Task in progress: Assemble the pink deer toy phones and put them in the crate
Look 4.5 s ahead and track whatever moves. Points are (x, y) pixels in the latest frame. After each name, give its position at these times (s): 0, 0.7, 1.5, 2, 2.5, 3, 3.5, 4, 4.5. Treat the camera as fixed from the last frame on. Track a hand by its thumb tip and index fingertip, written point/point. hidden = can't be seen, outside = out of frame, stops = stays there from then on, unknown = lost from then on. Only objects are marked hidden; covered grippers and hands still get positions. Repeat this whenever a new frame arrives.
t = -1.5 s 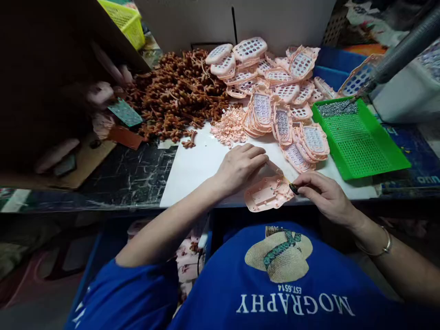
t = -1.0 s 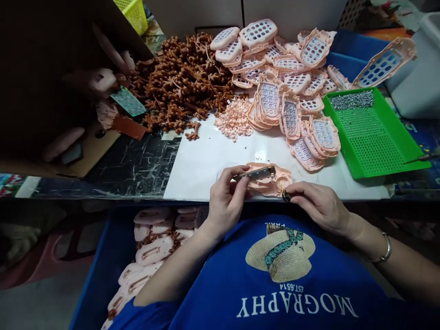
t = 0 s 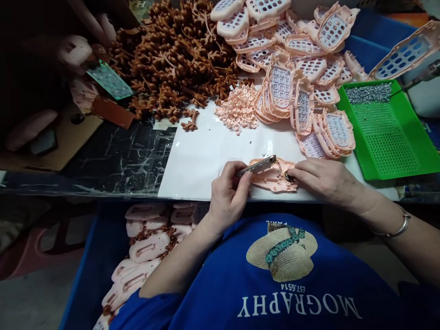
pink toy phone back shell: (274, 177) (274, 177) (280, 175) (281, 176) (278, 172) stops
green circuit board with wired speaker: (258, 166) (258, 166) (311, 154) (318, 160) (318, 176) (319, 170) (318, 174) (318, 181) (305, 173)
left hand: (250, 174)/(248, 172) (250, 172)/(245, 166) (291, 181)/(280, 141) (291, 178)/(288, 177) (285, 182)/(283, 184) (289, 179)/(284, 181) (285, 184)/(284, 184) (289, 180)/(286, 183) (290, 182)/(286, 183)
right hand: (298, 175)/(288, 172) (294, 176)/(286, 176) (310, 161)/(314, 165) (315, 168)/(318, 171) (313, 182)/(313, 178) (315, 176)/(315, 176) (315, 180)/(314, 177) (316, 186)/(311, 181) (307, 179)/(305, 169)

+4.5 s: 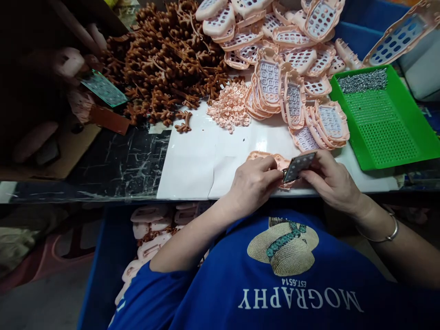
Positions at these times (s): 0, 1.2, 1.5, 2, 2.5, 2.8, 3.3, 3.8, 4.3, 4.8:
green circuit board with wired speaker: (299, 167) (287, 158) (286, 159) (285, 161) (286, 161) (286, 159) (287, 158) (286, 158) (285, 158) (279, 159)
left hand: (284, 177)/(281, 179) (282, 177)/(283, 177) (283, 178)/(283, 177) (281, 182)/(281, 181) (281, 186)/(282, 183) (282, 185)/(281, 183) (280, 184)/(281, 181) (280, 184)/(281, 181) (281, 184)/(280, 182) (278, 185)/(284, 178)
right hand: (301, 173)/(299, 163) (292, 161)/(284, 146) (293, 161)/(284, 145) (293, 162)/(285, 148) (293, 163)/(287, 150) (294, 162)/(287, 150) (292, 161)/(288, 149) (294, 159)/(286, 145) (292, 158)/(284, 144) (287, 157)/(280, 154)

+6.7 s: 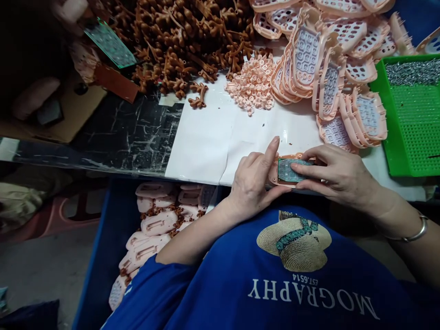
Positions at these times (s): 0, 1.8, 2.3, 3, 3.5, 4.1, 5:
pink toy phone back shell: (283, 172) (301, 169) (346, 180) stops
green circuit board with wired speaker: (291, 171) (342, 178) stops
left hand: (296, 191)/(281, 137) (294, 182)/(302, 172) (335, 193)/(349, 183) (340, 195)/(353, 183) (344, 198)/(348, 184) stops
right hand: (298, 184)/(294, 169) outside outside outside unknown

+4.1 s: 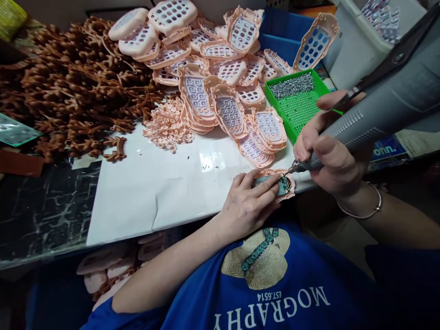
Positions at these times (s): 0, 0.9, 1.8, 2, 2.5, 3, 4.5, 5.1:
pink toy phone back shell: (277, 185) (275, 183) (272, 186) (271, 186) (272, 185) (277, 186) (257, 186) (229, 187)
gray electric screwdriver: (385, 105) outside outside outside outside hidden hidden hidden
left hand: (278, 203)/(279, 188) (277, 205)/(278, 188) (261, 198)/(278, 185) (262, 198)/(278, 186) (264, 196)/(250, 158) (269, 198)/(237, 157) (247, 203)/(213, 165) (125, 157)/(118, 159)
right hand: (312, 144)/(320, 105) (335, 117)/(346, 83) (361, 42)/(376, 41) (362, 45)/(375, 44) (372, 33)/(393, 27) (277, 190)/(287, 127) unknown

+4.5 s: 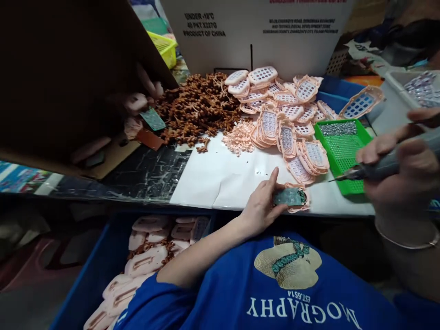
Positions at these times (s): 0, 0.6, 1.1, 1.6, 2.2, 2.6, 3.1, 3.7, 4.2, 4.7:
pink toy phone back shell: (291, 198) (268, 192) (268, 192) (267, 189) (263, 193) (264, 192) (265, 193) (264, 194) (258, 177) (312, 157)
brown antler piece: hidden (201, 145) (273, 170) (300, 178) (274, 187) (273, 187) (274, 191) (276, 193) (262, 157) hidden
left hand: (287, 206)/(276, 167) (206, 150)/(201, 151) (275, 190)/(269, 179) (277, 200)/(279, 173) (266, 204)/(265, 187) (266, 204)/(266, 188) (266, 203)/(265, 187) (266, 203)/(266, 189) (259, 182)/(253, 159) (287, 173)/(284, 155)

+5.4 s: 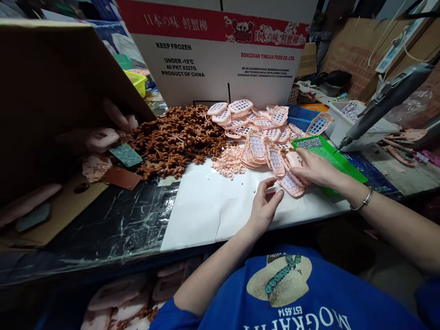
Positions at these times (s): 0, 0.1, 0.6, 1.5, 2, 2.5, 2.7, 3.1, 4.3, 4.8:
pink toy phone back shell: (296, 164) (294, 166) (299, 158) (305, 158) (293, 173) (255, 202) (252, 203) (249, 204) (280, 214) (276, 206)
brown antler piece: hidden hidden hidden hidden (280, 153) (241, 187) (239, 189) (237, 193) (276, 206) (263, 198)
pink keypad front shell: (256, 146) (256, 146) (256, 146) (257, 147) (252, 197) (250, 213) (248, 213) (247, 215) (284, 222) (283, 218)
left hand: (283, 191)/(277, 181) (283, 191)/(278, 181) (283, 191)/(277, 182) (269, 169)/(261, 153) (252, 206)/(234, 192) (259, 227)/(234, 204) (252, 227)/(229, 206) (249, 226)/(228, 206) (277, 223)/(278, 212) (269, 215)/(265, 201)
right hand: (292, 167)/(295, 150) (291, 171)/(293, 152) (294, 161)/(296, 147) (300, 162)/(301, 143) (288, 184)/(286, 157) (252, 209)/(251, 186) (250, 209)/(249, 188) (249, 210)/(246, 191) (287, 214)/(284, 207) (294, 211)/(288, 203)

